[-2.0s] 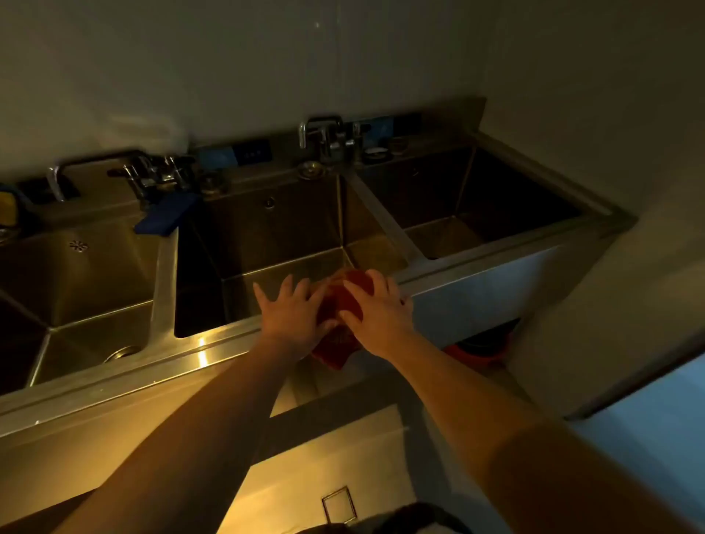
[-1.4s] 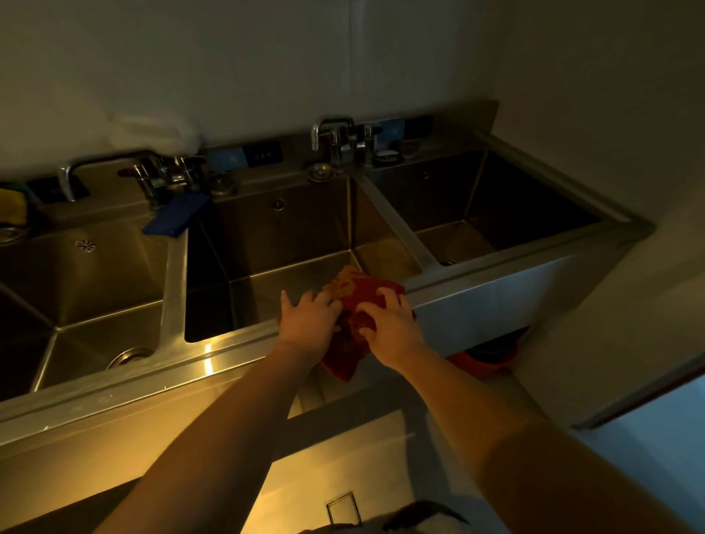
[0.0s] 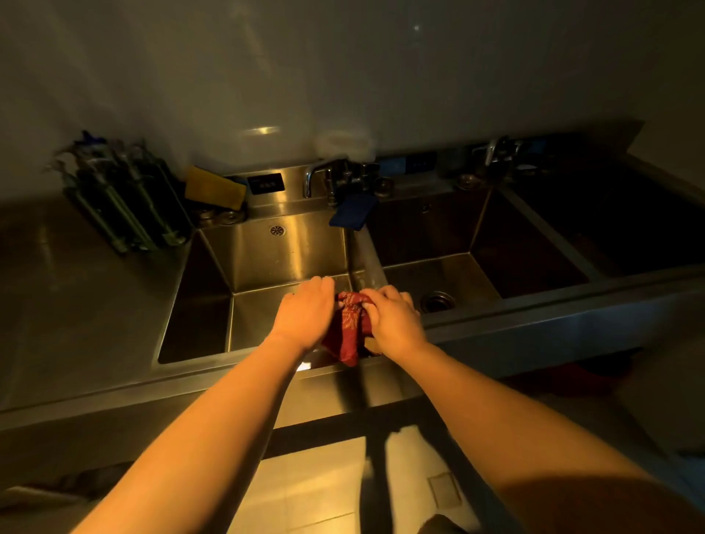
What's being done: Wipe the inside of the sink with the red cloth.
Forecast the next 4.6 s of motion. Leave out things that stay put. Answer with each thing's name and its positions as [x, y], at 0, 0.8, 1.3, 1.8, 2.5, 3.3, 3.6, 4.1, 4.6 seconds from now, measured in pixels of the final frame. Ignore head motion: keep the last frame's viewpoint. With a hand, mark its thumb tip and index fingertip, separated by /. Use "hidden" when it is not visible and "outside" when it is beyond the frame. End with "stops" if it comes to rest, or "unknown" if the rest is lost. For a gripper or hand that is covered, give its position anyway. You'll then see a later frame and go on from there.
red patterned cloth: [349, 325] [295, 283] [258, 285] [246, 277] [265, 288] [270, 310] [276, 320] [272, 298] [280, 324]
left hand: [341, 298]/[328, 292] [296, 268]/[280, 257] [264, 281]/[255, 256] [228, 266]/[238, 257] [259, 295]/[258, 285] [261, 306]/[258, 299] [259, 322]/[262, 307] [248, 309]/[256, 297] [270, 333]/[270, 319]
right hand: [365, 311]/[360, 288] [308, 253]/[307, 253] [279, 252]/[281, 252] [268, 251]/[273, 253] [270, 265]/[265, 270] [278, 292]/[279, 284] [294, 292]/[289, 288] [303, 292]/[286, 281] [289, 325]/[287, 311]

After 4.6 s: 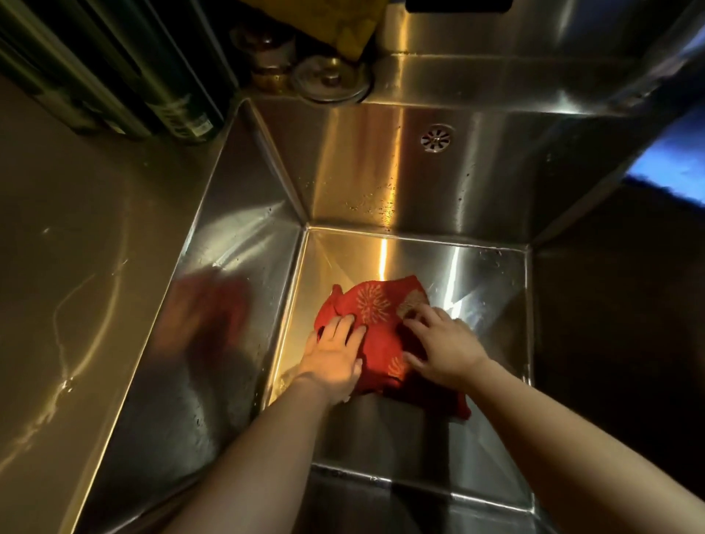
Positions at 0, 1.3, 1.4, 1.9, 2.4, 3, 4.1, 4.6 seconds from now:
red patterned cloth: [381, 339] [362, 291] [362, 286] [360, 263] [376, 267] [429, 282] [476, 287] [473, 293]
left hand: [361, 356]/[365, 317] [365, 312]/[363, 278] [364, 307]/[362, 273] [358, 279]/[358, 244] [358, 289]/[353, 251] [365, 301]/[345, 263] [386, 292]/[391, 264] [387, 296]/[391, 265]
right hand: [399, 352]/[400, 311] [367, 307]/[376, 272] [366, 301]/[375, 268] [359, 274]/[370, 240] [387, 278]/[394, 249] [360, 285]/[394, 244] [431, 290]/[451, 252] [430, 295]/[449, 261]

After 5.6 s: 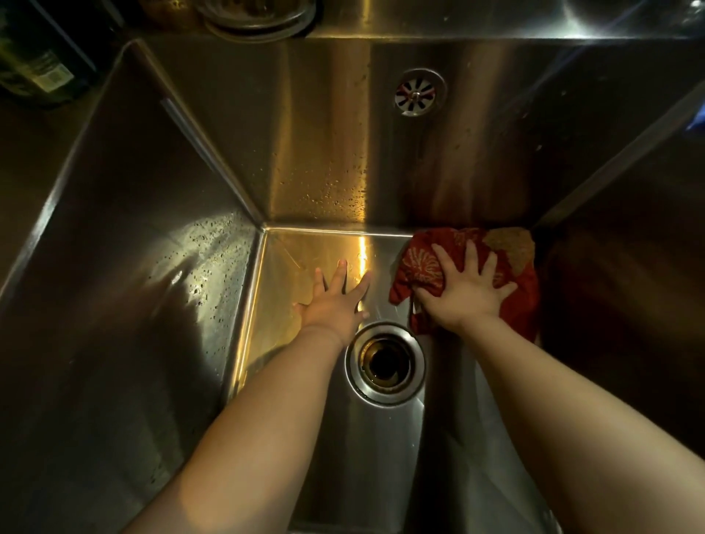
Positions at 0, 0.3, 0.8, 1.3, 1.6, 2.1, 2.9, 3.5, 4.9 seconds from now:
red patterned cloth: [468, 281] [460, 287] [378, 283] [366, 279] [366, 278] [336, 291] [323, 274] [306, 275] [310, 318]
left hand: [368, 311]/[371, 271] [358, 317]/[358, 276] [314, 297]/[298, 259] [396, 298]/[395, 255] [399, 301]/[394, 256] [343, 303]/[355, 267] [341, 283]/[349, 247] [341, 280]/[326, 243] [341, 323]/[329, 286]
right hand: [416, 286]/[437, 241] [415, 290]/[428, 247] [327, 300]/[330, 255] [431, 283]/[436, 259] [425, 288]/[437, 259] [425, 298]/[435, 266] [404, 290]/[427, 260] [404, 291]/[426, 260] [416, 329]/[430, 293]

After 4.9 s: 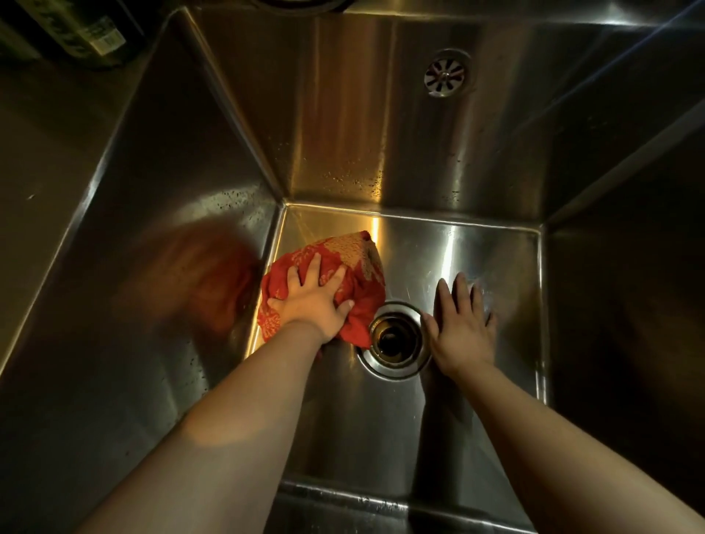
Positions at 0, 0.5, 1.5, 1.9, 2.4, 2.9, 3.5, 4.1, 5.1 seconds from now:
red patterned cloth: [324, 292] [321, 324] [320, 374] [319, 372] [308, 369] [309, 357] [335, 338] [376, 311] [411, 291]
left hand: [353, 299]/[344, 263] [346, 334]/[345, 296] [338, 401]/[349, 353] [342, 387]/[348, 341] [326, 381]/[328, 339] [332, 350]/[331, 315] [354, 338]/[368, 309] [377, 317]/[384, 277] [361, 296]/[363, 254]
right hand: [425, 310]/[442, 277] [444, 361]/[448, 331] [443, 362]/[448, 326] [438, 365]/[447, 328] [440, 364]/[448, 326] [439, 364]/[448, 326] [439, 363]/[446, 325] [420, 322]/[442, 287] [387, 274]/[387, 250]

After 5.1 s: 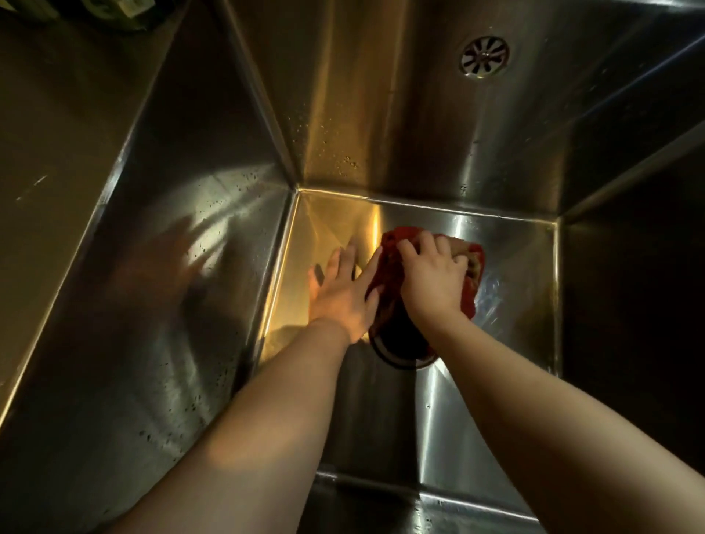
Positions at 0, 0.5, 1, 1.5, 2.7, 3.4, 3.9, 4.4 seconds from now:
red patterned cloth: [427, 281] [432, 278] [453, 309] [449, 294] [492, 300] [495, 321] [480, 366] [421, 319]
left hand: [377, 285]/[379, 242] [365, 306]/[353, 267] [361, 314]/[355, 275] [363, 312]/[356, 274] [410, 307]/[415, 271] [418, 325]/[415, 287] [394, 348]/[395, 303] [369, 329]/[365, 265]
right hand: [404, 263]/[404, 239] [394, 287]/[408, 245] [420, 320]/[437, 278] [415, 292]/[424, 257] [465, 287]/[480, 253] [465, 324]/[485, 283] [448, 369]/[462, 329] [384, 325]/[391, 289]

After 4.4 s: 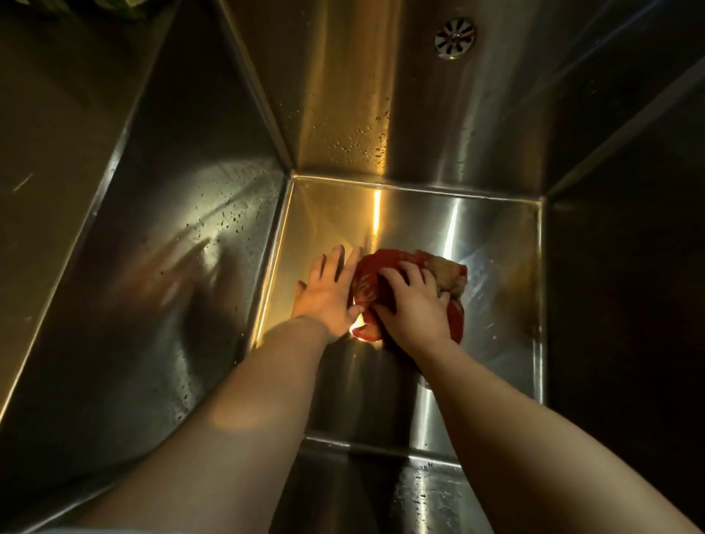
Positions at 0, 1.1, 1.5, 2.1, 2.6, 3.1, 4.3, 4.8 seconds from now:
red patterned cloth: [410, 293] [392, 308] [375, 309] [332, 370] [327, 364] [311, 327] [362, 352] [392, 384]
left hand: [361, 304]/[356, 244] [401, 325]/[409, 276] [381, 329]/[384, 284] [366, 399]/[370, 319] [345, 369]/[356, 324] [334, 341]/[340, 280] [380, 367]/[394, 318] [355, 326]/[358, 286]
right hand: [375, 300]/[381, 266] [453, 310]/[465, 279] [443, 312]/[458, 279] [431, 316]/[441, 283] [427, 316]/[440, 281] [427, 318]/[439, 283] [452, 324]/[460, 287] [417, 332]/[407, 296]

